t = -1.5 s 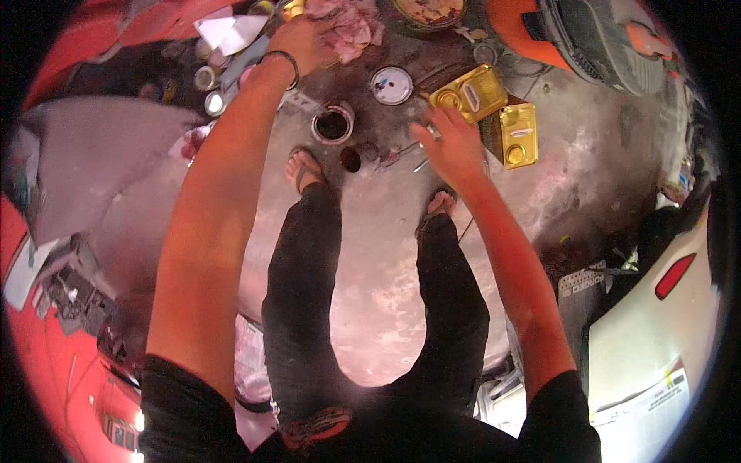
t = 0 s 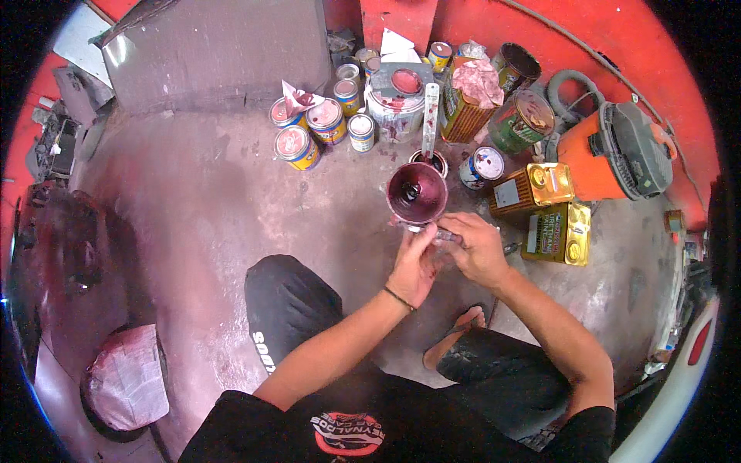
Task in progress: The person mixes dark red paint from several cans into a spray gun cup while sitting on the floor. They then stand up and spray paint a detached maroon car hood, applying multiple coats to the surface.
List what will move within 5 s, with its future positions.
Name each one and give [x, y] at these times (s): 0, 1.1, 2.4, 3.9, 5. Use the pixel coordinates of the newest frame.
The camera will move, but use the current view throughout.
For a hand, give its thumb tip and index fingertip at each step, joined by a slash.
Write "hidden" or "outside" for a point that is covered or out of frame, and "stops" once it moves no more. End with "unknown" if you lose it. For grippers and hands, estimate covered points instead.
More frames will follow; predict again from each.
spray gun with metal cup: [417, 211] [352, 218] [317, 135] [324, 140] [243, 190]
open yellow and blue can of dark red paint: [431, 162] [431, 162] [431, 162] [428, 142] [411, 166]
flat metal stirring stick: [430, 119] [441, 136] [441, 149] [454, 81] [437, 126]
long dark red air hose: [492, 310] [459, 262] [405, 275] [405, 280] [379, 283]
left hand: [430, 228]/[433, 216] [373, 227]/[373, 223] [328, 151]/[331, 154] [327, 155]/[333, 157] [248, 203]/[269, 198]
right hand: [443, 243]/[442, 221] [444, 148]/[446, 141] [448, 156]/[454, 152] [419, 158]/[458, 111] [407, 179]/[432, 148]

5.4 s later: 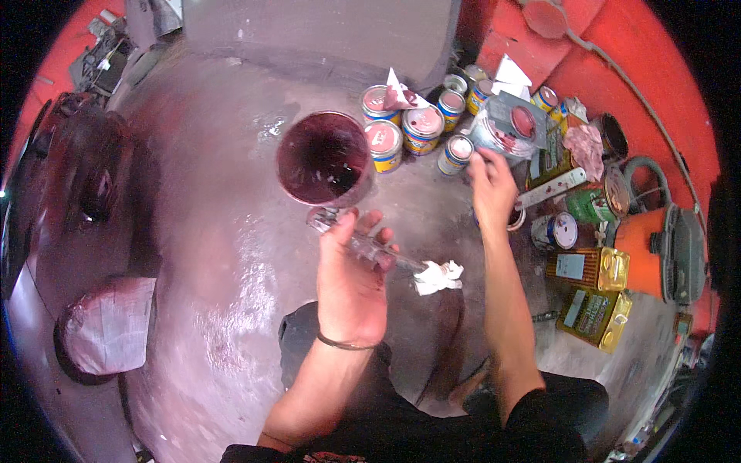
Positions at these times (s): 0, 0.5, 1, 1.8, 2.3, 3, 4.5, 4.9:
spray gun with metal cup: [332, 191] [334, 181] [408, 160] [432, 226] [457, 182] [528, 198] stops
open yellow and blue can of dark red paint: [514, 215] [514, 215] [514, 215] [499, 210] [598, 196] [639, 171] stops
flat metal stirring stick: [551, 189] [551, 189] [551, 189] [547, 189] [658, 128] [636, 56] [595, 44] [592, 42]
stained white paper cone strainer: [403, 93] [400, 59] [412, 93] [422, 152] [479, 125] [575, 178] [583, 178] [582, 178]
long dark red air hose: [459, 341] [424, 338] [456, 325] [472, 342] [476, 344] [471, 348] stops
left hand: [338, 218]/[359, 214] [338, 201]/[345, 201] [415, 165]/[412, 167] [427, 205]/[432, 195] [466, 182]/[465, 183] [529, 213]/[524, 219] stops
right hand: [474, 159]/[478, 154] [421, 68]/[423, 64] [460, 151]/[457, 124] [485, 220]/[519, 195] [580, 215]/[626, 160] [635, 214]/[649, 128] [642, 218]/[639, 124] [644, 217]/[640, 123]

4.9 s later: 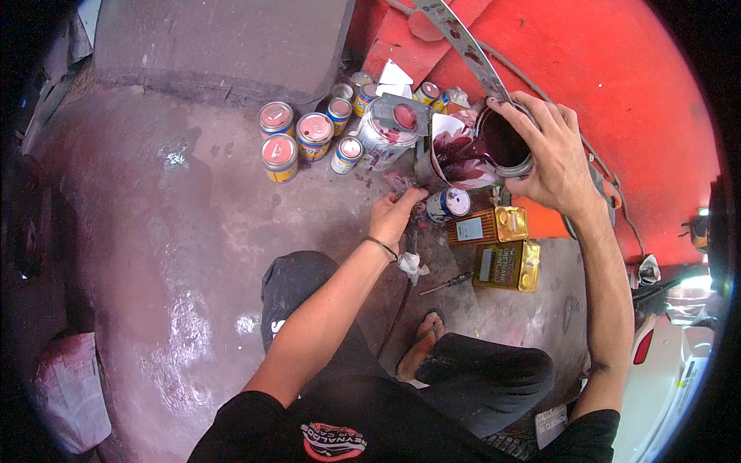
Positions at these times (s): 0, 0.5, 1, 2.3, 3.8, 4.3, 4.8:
spray gun with metal cup: [419, 181] [419, 180] [415, 175] [411, 173] [403, 179] [387, 180] [344, 222]
open yellow and blue can of dark red paint: [505, 139] [506, 137] [517, 124] [523, 121] [517, 138] [491, 158] [406, 198]
flat metal stirring stick: [463, 46] [469, 49] [520, 47] [559, 63] [530, 86] [515, 93] [450, 167]
stained white paper cone strainer: [462, 154] [462, 152] [457, 150] [454, 149] [452, 147] [440, 149] [354, 150]
left hand: [421, 191]/[418, 197] [420, 190]/[418, 195] [417, 188]/[416, 195] [415, 185]/[413, 192] [411, 188]/[410, 192] [399, 190]/[398, 195] [347, 200]/[344, 197]
right hand: [519, 171]/[501, 102] [519, 169]/[502, 100] [527, 157]/[523, 80] [526, 137]/[551, 67] [517, 169]/[526, 89] [485, 183]/[497, 125] [393, 205]/[422, 181]

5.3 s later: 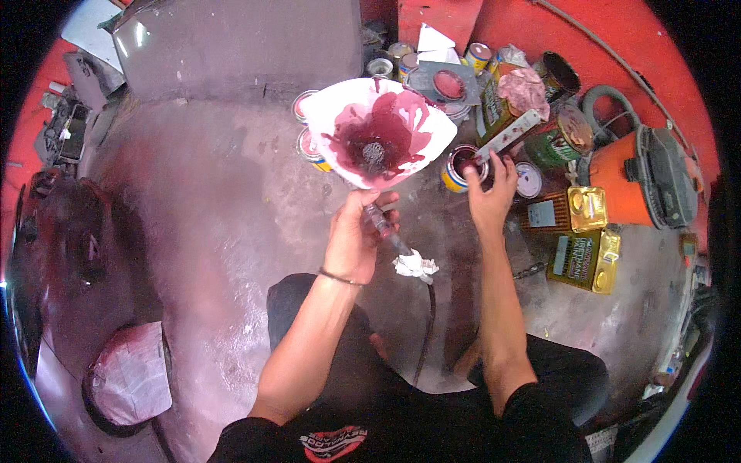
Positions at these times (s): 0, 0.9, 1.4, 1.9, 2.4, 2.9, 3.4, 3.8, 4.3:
spray gun with metal cup: [375, 211] [448, 145] [411, 139] [394, 139] [379, 147] [396, 153] [406, 151] [414, 151] [421, 149]
stained white paper cone strainer: [377, 134] [502, 93] [469, 163] stops
round white paint-stained cup lid: [448, 84] [448, 84] [448, 84] [448, 84] [448, 84] [461, 73] [428, 107] [438, 117] [434, 113]
long dark red air hose: [430, 330] [439, 312] [433, 318] [438, 329] [438, 332] [426, 325] [425, 317] [425, 315] [443, 310]
left hand: [369, 189]/[377, 187] [443, 161]/[444, 169] [407, 159]/[409, 162] [392, 159]/[396, 166] [377, 170]/[383, 175] [389, 180]/[394, 183] [400, 165]/[410, 168] [419, 168]/[420, 169] [420, 164]/[425, 165]
right hand: [469, 171]/[495, 153] [547, 114]/[537, 121] [519, 201]/[518, 215] [518, 305]/[523, 306] [483, 144]/[494, 127] [456, 87]/[460, 52] [427, 142]/[447, 93] [439, 148]/[456, 103] [587, 132]/[515, 94]

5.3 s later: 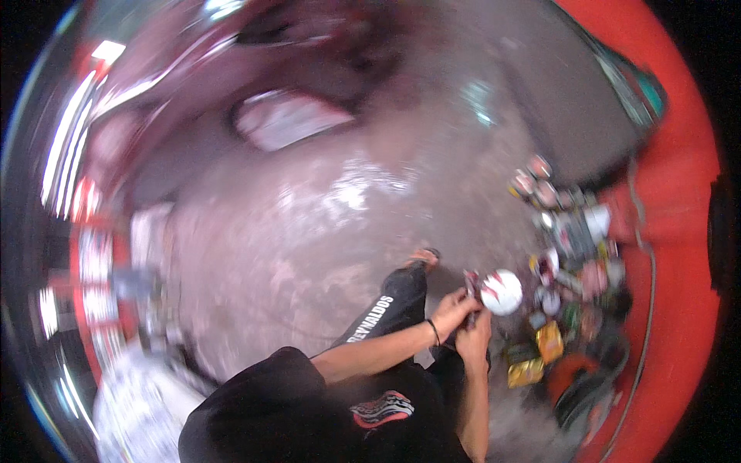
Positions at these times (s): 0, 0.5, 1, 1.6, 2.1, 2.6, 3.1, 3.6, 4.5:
spray gun with metal cup: [480, 295] [451, 315] [176, 444] hidden hidden [137, 174] [292, 89] [503, 75] outside
round white paint-stained cup lid: [501, 292] [483, 300] hidden hidden hidden [99, 124] [272, 38] [518, 13] outside
long dark red air hose: [406, 338] [351, 370] [320, 401] [249, 404] [272, 375] [312, 360] [327, 271] [348, 219] [422, 97]
left hand: [479, 302]/[482, 297] [424, 371]/[426, 338] [379, 375]/[379, 358] [285, 360]/[288, 354] [347, 410]/[347, 411] [430, 430]/[432, 434] [350, 360]/[352, 362] [326, 292]/[329, 294] [354, 227]/[350, 237]
right hand: [464, 317]/[479, 301] [422, 349]/[441, 309] [230, 438]/[211, 398] unknown

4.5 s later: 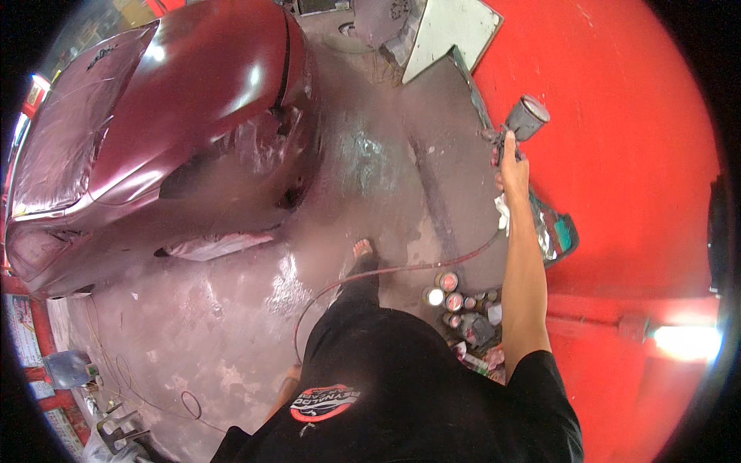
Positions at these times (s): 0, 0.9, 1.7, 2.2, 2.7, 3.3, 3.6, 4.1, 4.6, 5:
spray gun with metal cup: [513, 132] [463, 20] outside outside outside outside outside outside outside outside
round white paint-stained cup lid: [535, 109] [479, 2] outside outside outside outside outside outside outside outside
long dark red air hose: [376, 272] [364, 128] [342, 63] [334, 44] [324, 28] [304, 23] [300, 22] [282, 10] outside outside
left hand: [307, 362]/[303, 368] [351, 238]/[348, 250] [377, 152]/[382, 162] [396, 106]/[402, 114] [398, 70]/[404, 76] [372, 68]/[376, 74] [363, 60]/[366, 65] [337, 40]/[339, 46] outside outside
right hand: [510, 133]/[498, 155] [463, 22]/[457, 33] outside outside outside outside outside outside outside outside

